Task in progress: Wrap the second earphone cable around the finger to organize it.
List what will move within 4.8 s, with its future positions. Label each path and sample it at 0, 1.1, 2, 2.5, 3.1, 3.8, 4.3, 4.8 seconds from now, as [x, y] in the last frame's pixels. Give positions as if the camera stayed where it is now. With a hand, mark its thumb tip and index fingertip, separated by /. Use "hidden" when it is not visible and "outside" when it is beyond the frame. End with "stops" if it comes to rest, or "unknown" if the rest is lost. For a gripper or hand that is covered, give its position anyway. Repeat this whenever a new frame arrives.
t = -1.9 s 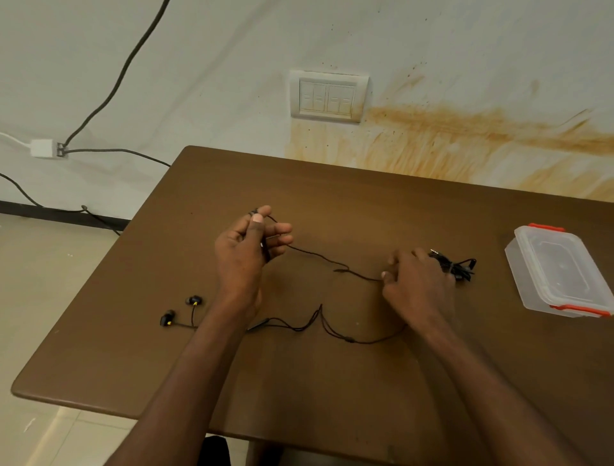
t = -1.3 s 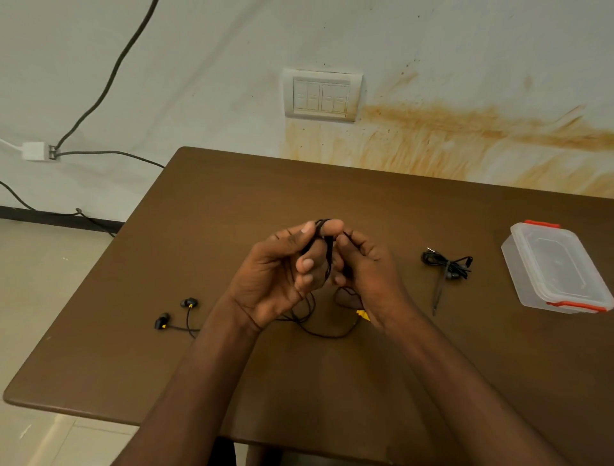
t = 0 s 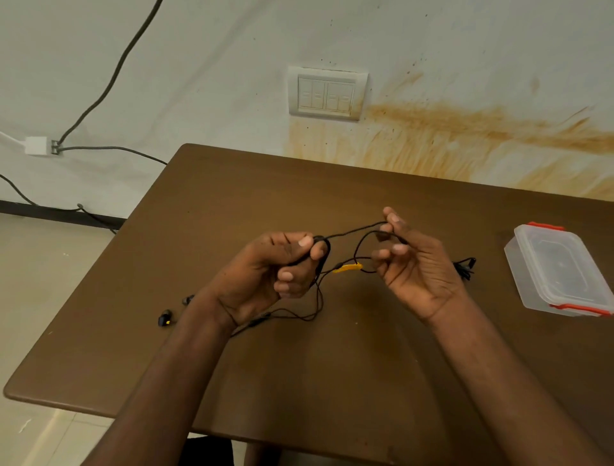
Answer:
black earphones with yellow strap: [326, 267] [300, 265] [354, 267] [310, 250] [318, 250] [315, 259] [317, 270] [334, 293]
left hand: [310, 243]/[317, 258] [236, 208]/[244, 191] [339, 238]/[370, 246] [259, 202]/[270, 184] [291, 221]/[304, 211] [268, 224]/[281, 213] [316, 232]/[328, 223] [351, 268]/[366, 283]
right hand: [389, 220]/[384, 211] [324, 280]/[322, 297] [378, 233]/[369, 235] [337, 275]/[340, 280] [367, 250]/[372, 276] [342, 287]/[346, 293] [338, 276]/[339, 284] [374, 242]/[373, 251]

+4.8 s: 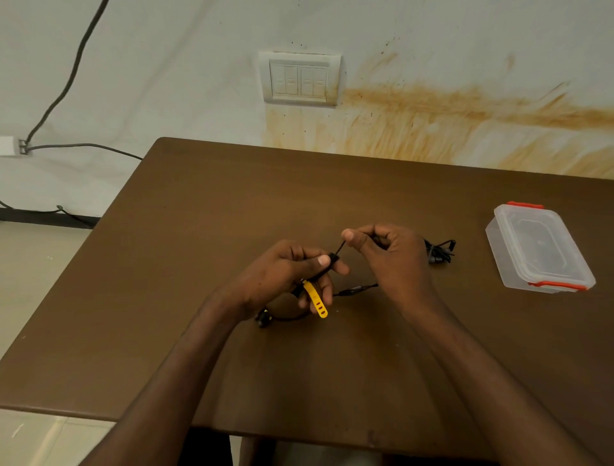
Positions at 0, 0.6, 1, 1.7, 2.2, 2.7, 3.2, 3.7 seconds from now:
black earphones with yellow strap: [310, 282] [299, 232] [241, 217] [274, 231] [281, 228] [283, 233] [251, 215] [235, 208]
left hand: [326, 256]/[343, 270] [287, 200]/[312, 182] [209, 189]/[224, 173] [255, 206]/[281, 200] [265, 205]/[291, 199] [261, 207]/[286, 199] [236, 205]/[253, 186] [224, 206]/[240, 183]
right hand: [348, 229]/[348, 238] [319, 244]/[317, 245] [315, 260]/[309, 270] [359, 236]/[364, 231] [317, 233]/[315, 230] [324, 233]/[322, 228] [319, 257]/[329, 277] [367, 230]/[349, 235]

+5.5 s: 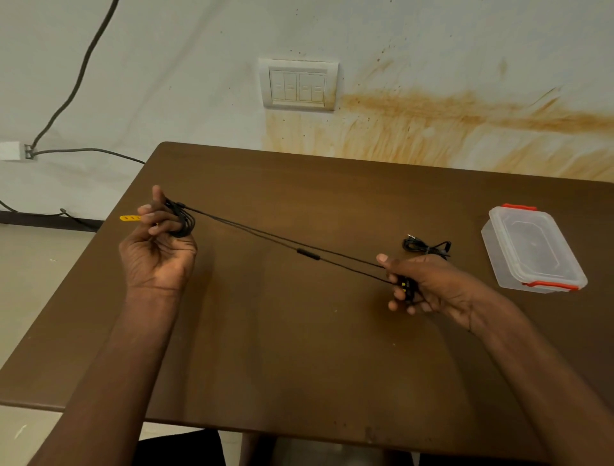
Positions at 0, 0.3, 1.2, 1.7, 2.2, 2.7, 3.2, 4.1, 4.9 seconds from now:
black earphones with yellow strap: [240, 227] [239, 222] [281, 246] [267, 227] [284, 258] [300, 265] [254, 223] [302, 275] [308, 276]
right hand: [377, 261]/[387, 280] [380, 262]/[387, 276] [298, 237]/[289, 193] [275, 260]/[270, 279] [304, 232]/[294, 248] [327, 227]/[330, 256] [289, 278]/[284, 293] [319, 251]/[311, 245] [323, 252]/[320, 250]

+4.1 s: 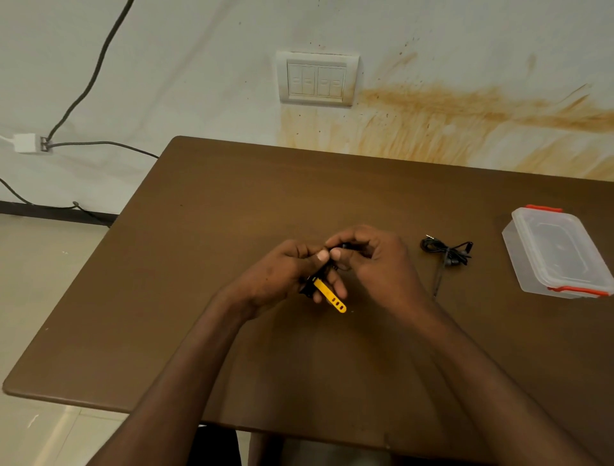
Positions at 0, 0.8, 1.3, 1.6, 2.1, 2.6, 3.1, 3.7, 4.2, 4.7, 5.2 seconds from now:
black earphones with yellow strap: [320, 274] [326, 275] [332, 267] [344, 264] [344, 250] [340, 250] [336, 268] [330, 277] [331, 277] [317, 250] [325, 250]
left hand: [329, 253]/[342, 271] [333, 253]/[344, 265] [336, 242]/[337, 250] [339, 257]/[339, 245] [332, 259]/[345, 243] [325, 245]/[329, 246] [333, 245]/[346, 266] [336, 255]/[348, 277] [337, 252]/[348, 280] [320, 238]/[327, 257] [323, 245]/[325, 260]
right hand: [337, 250]/[330, 244] [342, 251]/[338, 249] [348, 241]/[342, 240] [352, 237]/[349, 235] [360, 232]/[356, 227] [362, 231]/[358, 227] [350, 245]/[345, 244] [343, 252]/[337, 250] [344, 250]/[337, 249] [324, 260]/[329, 260] [322, 263]/[330, 271]

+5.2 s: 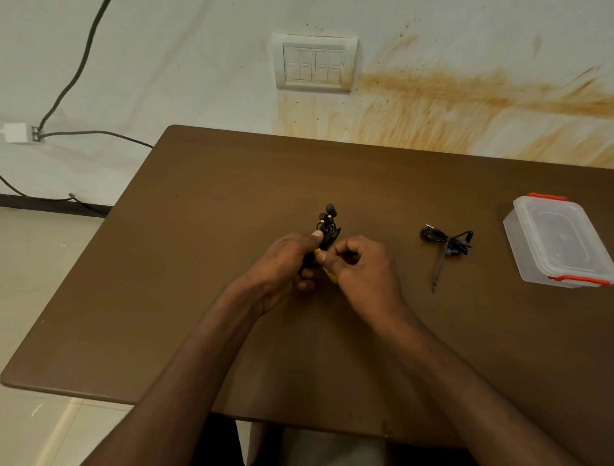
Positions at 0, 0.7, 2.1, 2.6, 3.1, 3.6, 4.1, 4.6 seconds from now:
black earphones with yellow strap: [323, 240] [331, 241] [346, 260] [360, 277] [342, 265] [331, 244] [338, 235] [339, 231]
left hand: [321, 235]/[322, 250] [324, 238]/[335, 247] [339, 256]/[330, 258] [351, 273]/[342, 262] [339, 255]/[336, 277] [333, 245]/[333, 237] [328, 237]/[327, 226] [332, 234]/[331, 232]
right hand: [320, 253]/[328, 262] [333, 251]/[337, 257] [353, 241]/[338, 259] [349, 262]/[348, 251] [340, 251]/[335, 247] [343, 240]/[340, 237] [345, 244]/[347, 233] [346, 243]/[346, 234]

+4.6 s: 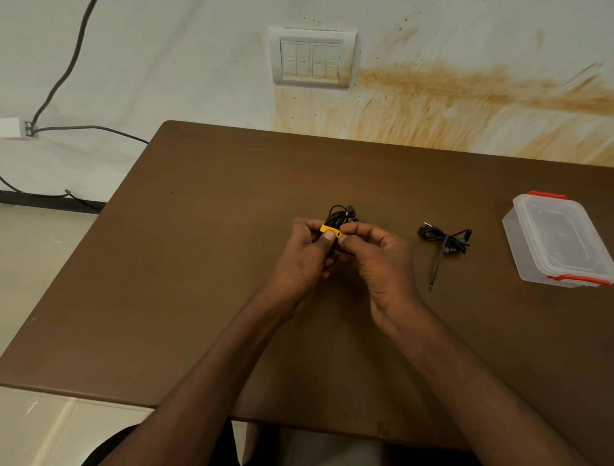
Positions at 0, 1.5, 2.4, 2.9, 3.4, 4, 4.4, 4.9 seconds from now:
black earphones with yellow strap: [335, 229] [330, 252] [335, 247] [341, 248] [344, 245] [335, 244] [332, 240] [332, 229]
left hand: [328, 232]/[327, 229] [324, 234]/[317, 240] [320, 257]/[326, 253] [337, 262]/[331, 254] [337, 256]/[330, 255] [335, 240]/[343, 250] [332, 231]/[339, 242] [331, 230]/[333, 237]
right hand: [342, 241]/[342, 232] [329, 265]/[328, 252] [338, 258]/[338, 255] [342, 257]/[344, 255] [345, 249]/[355, 234] [341, 242]/[343, 236] [340, 237]/[335, 231] [345, 239]/[350, 226]

